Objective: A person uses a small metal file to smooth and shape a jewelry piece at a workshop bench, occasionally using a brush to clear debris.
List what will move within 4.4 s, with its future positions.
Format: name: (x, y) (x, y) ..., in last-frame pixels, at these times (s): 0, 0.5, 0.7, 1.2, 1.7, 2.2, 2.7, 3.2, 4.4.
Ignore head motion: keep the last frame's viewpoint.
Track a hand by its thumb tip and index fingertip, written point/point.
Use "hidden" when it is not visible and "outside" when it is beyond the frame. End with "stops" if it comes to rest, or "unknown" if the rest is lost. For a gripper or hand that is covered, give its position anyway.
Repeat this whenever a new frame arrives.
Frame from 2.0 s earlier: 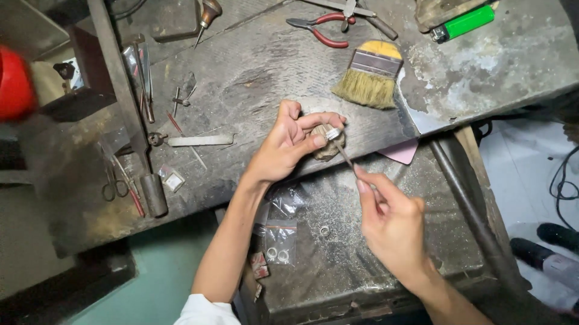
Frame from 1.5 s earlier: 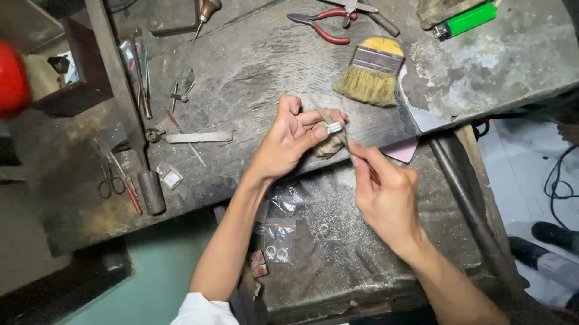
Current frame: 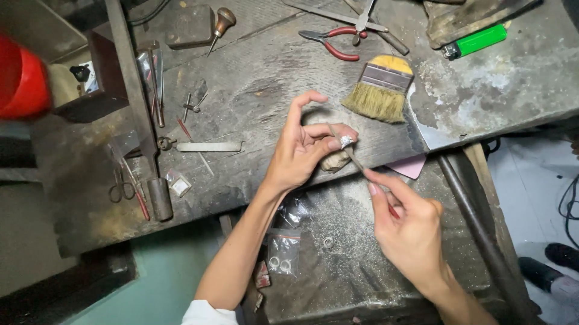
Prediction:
small metal file with red handle: (358, 165) (350, 151) (369, 188) (365, 174) (350, 154) (349, 151) (368, 183) (366, 174) (364, 176)
right hand: (371, 193)/(366, 173) (359, 173)/(353, 159) (378, 212)/(370, 193) (382, 201)/(370, 187) (363, 176)/(349, 166) (359, 177)/(353, 157) (381, 214)/(375, 192) (377, 198)/(372, 182) (373, 200)/(370, 186)

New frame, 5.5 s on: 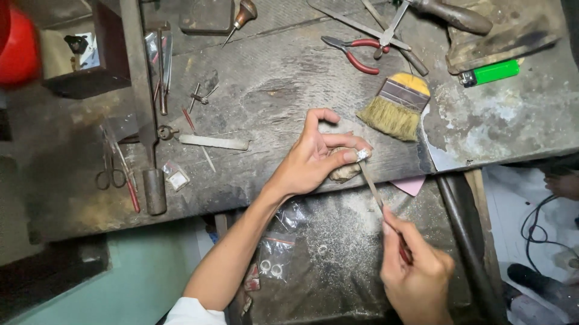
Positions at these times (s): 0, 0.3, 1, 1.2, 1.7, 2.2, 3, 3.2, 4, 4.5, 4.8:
small metal file with red handle: (378, 200) (367, 174) (365, 163) (378, 204) (373, 183) (368, 162) (369, 171) (376, 199) (367, 169) (370, 179) (381, 209)
left hand: (355, 153)/(338, 128) (353, 152)/(336, 129) (351, 153)/(335, 132) (352, 151)/(335, 131) (352, 150)/(331, 133) (352, 150)/(333, 135) (356, 156)/(335, 133) (357, 156)/(334, 135) (360, 157)/(368, 127) (355, 152)/(334, 129) (353, 152)/(328, 133)
right hand: (386, 228)/(385, 213) (373, 197)/(371, 180) (374, 190)/(369, 172) (386, 235)/(384, 212) (381, 207)/(377, 192) (375, 185)/(371, 168) (379, 199)/(369, 186) (389, 227)/(380, 216) (380, 195)/(370, 177) (378, 201)/(374, 187) (388, 237)/(386, 218)

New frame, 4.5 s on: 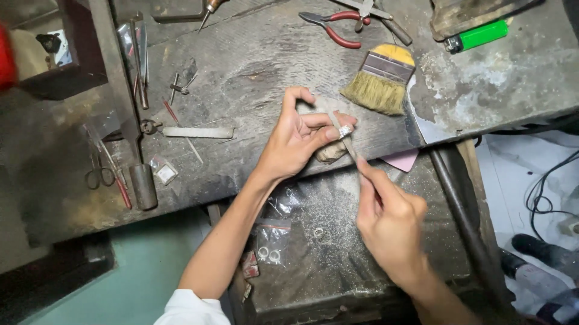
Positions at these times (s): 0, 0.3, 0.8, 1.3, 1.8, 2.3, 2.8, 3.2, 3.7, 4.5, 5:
small metal file with red handle: (354, 156) (366, 186) (356, 165) (346, 141) (350, 159) (365, 187) (353, 157) (357, 161) (349, 141) (354, 146) (352, 141)
left hand: (336, 131)/(314, 108) (334, 131)/(307, 113) (334, 131)/(304, 116) (335, 132)/(304, 117) (335, 132)/(302, 118) (334, 132)/(301, 120) (334, 131)/(303, 119) (335, 130)/(303, 119) (340, 138)/(312, 113) (338, 133)/(307, 121) (337, 131)/(306, 121)
right hand: (363, 178)/(358, 164) (375, 214)/(371, 195) (364, 191)/(359, 175) (353, 160)/(349, 144) (360, 186)/(351, 166) (375, 213)/(365, 197) (360, 184)/(358, 164) (365, 184)/(359, 169) (360, 159)/(349, 147) (365, 163)/(359, 150) (365, 162)/(361, 145)

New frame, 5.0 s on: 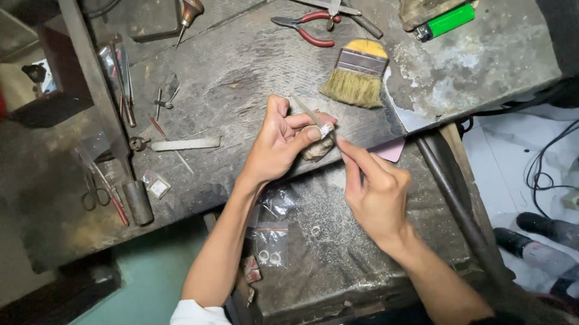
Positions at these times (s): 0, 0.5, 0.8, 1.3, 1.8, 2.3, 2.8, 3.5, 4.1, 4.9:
small metal file with red handle: (332, 137) (346, 161) (331, 137) (345, 162) (352, 178) (337, 151) (327, 133) (342, 157) (338, 156) (342, 162)
right hand: (347, 156)/(340, 140) (362, 182)/(350, 171) (344, 156)/(333, 146) (357, 184)/(354, 166) (361, 198)/(356, 181) (350, 168)/(339, 158) (342, 152)/(330, 141) (352, 181)/(348, 163) (355, 181)/(341, 163) (358, 191)/(346, 175)

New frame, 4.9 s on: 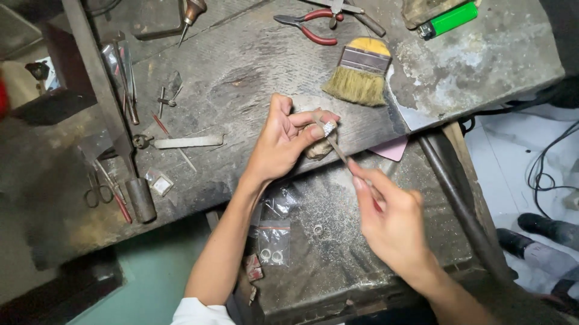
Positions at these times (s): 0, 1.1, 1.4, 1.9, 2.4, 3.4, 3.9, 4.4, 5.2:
small metal file with red handle: (345, 160) (332, 131) (348, 154) (392, 176) (368, 166) (348, 137) (338, 127) stops
left hand: (324, 131)/(297, 113) (319, 127)/(291, 120) (321, 126)/(291, 120) (326, 129)/(296, 118) (322, 127)/(331, 112) (330, 132)/(327, 89) (330, 133)/(317, 87) (332, 133)/(322, 86) (332, 134)/(323, 93)
right hand: (360, 188)/(348, 173) (345, 149)/(338, 135) (360, 174)/(353, 158) (404, 201)/(394, 183) (380, 191)/(374, 171) (364, 157)/(357, 141) (355, 140)/(338, 127) (356, 146)/(338, 134) (355, 145)/(338, 133)

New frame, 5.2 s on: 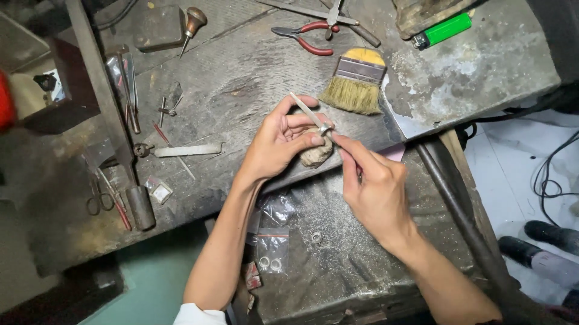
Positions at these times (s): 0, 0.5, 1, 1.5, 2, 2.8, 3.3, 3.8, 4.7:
small metal file with red handle: (329, 135) (333, 146) (348, 160) (344, 165) (332, 143) (337, 145) (324, 131) (359, 168) (354, 163)
silver ring: (326, 129) (325, 129) (323, 127) (320, 136) (320, 137) (321, 137) (321, 136) (312, 122) (324, 128)
left hand: (325, 143)/(316, 102) (324, 142)/(316, 106) (324, 140)/(314, 100) (324, 145)/(326, 130) (325, 144)/(328, 128) (325, 143)/(328, 127) (324, 143)/(328, 126) (313, 127)/(317, 113) (324, 133)/(329, 119)
right hand: (347, 154)/(330, 142) (350, 168)/(335, 155) (364, 182)/(356, 160) (364, 188)/(355, 169) (350, 159)/(336, 150) (354, 158)/(341, 150) (347, 150)/(332, 143) (379, 188)/(371, 171) (374, 186)/(367, 168)

